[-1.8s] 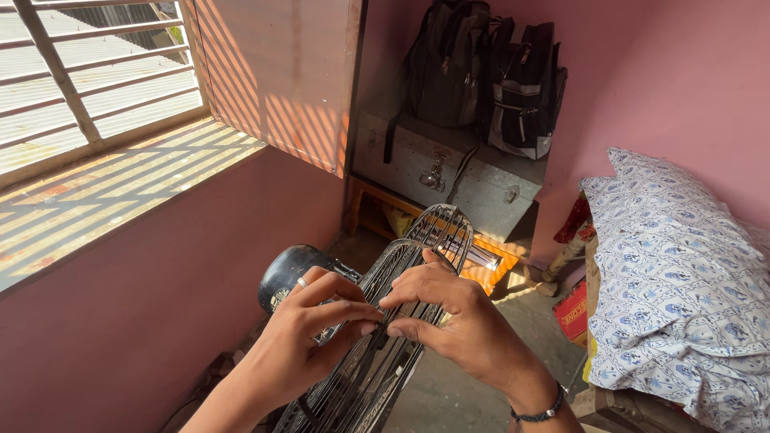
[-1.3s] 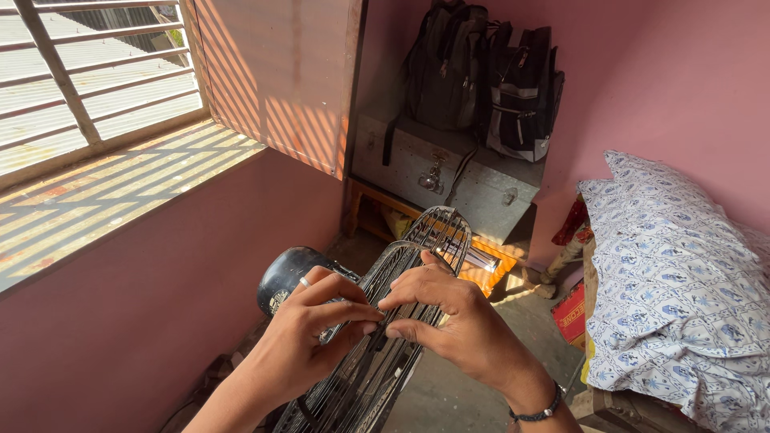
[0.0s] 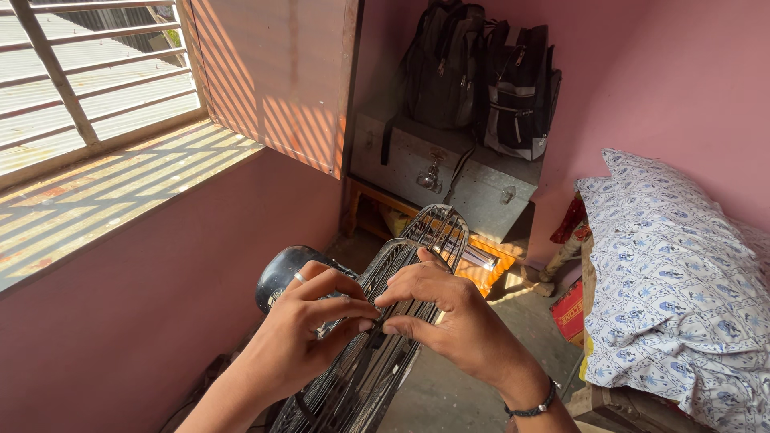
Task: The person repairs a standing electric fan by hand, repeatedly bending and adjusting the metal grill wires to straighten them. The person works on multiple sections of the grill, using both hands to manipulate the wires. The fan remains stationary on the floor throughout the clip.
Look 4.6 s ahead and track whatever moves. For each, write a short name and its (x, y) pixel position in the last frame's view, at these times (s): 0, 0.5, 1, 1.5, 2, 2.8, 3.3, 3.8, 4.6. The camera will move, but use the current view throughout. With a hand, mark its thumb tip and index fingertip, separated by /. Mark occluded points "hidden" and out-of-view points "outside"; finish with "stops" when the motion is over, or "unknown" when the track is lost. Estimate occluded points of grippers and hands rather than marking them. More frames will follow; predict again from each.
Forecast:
left hand: (368, 328)/(376, 318) (371, 326)/(374, 316) (372, 328)/(375, 319) (370, 327)/(377, 314) (378, 330)/(382, 318) (364, 319)/(370, 302) (358, 324)/(364, 309) (359, 330)/(365, 316) (355, 331)/(359, 318)
right hand: (385, 331)/(382, 308) (385, 328)/(381, 306) (386, 331)/(380, 308) (387, 328)/(381, 304) (396, 337)/(406, 326) (353, 369)/(392, 326) (362, 391)/(391, 346) (365, 383)/(382, 352) (368, 389)/(384, 359)

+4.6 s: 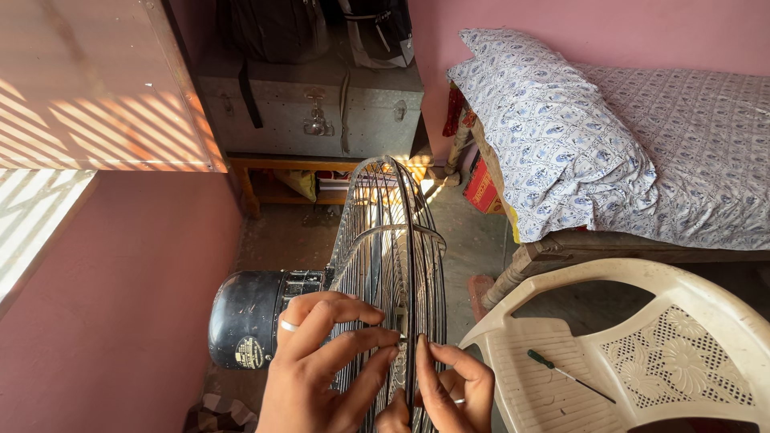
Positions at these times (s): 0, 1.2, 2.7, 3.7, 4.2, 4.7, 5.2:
right hand: (405, 386)/(412, 352) (400, 400)/(416, 346) (398, 401)/(416, 343) (393, 401)/(413, 342) (399, 401)/(415, 341) (397, 399)/(418, 341) (402, 393)/(414, 337)

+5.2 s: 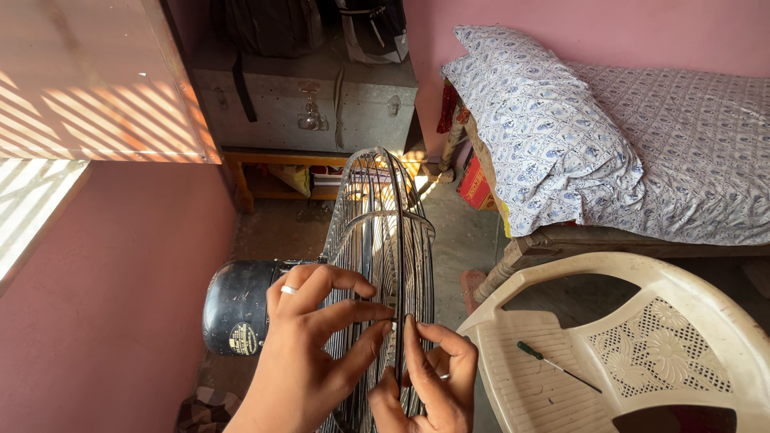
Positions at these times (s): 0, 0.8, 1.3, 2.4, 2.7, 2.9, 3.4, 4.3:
left hand: (383, 334)/(386, 318) (378, 337)/(384, 330) (370, 325)/(387, 316) (374, 339)/(386, 317) stops

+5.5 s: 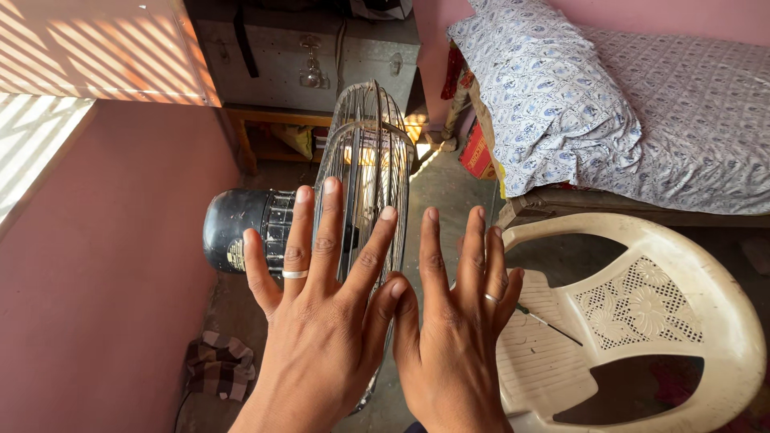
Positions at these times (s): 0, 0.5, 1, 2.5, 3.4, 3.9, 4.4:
left hand: (394, 281)/(385, 215) (498, 322)/(489, 261) (497, 341)/(486, 298) (346, 422)/(343, 403) (327, 426)/(328, 416) outside outside
right hand: (401, 284)/(435, 214) (492, 319)/(511, 245) (493, 344)/(505, 284) (353, 420)/(347, 397) (333, 411)/(330, 406) outside outside

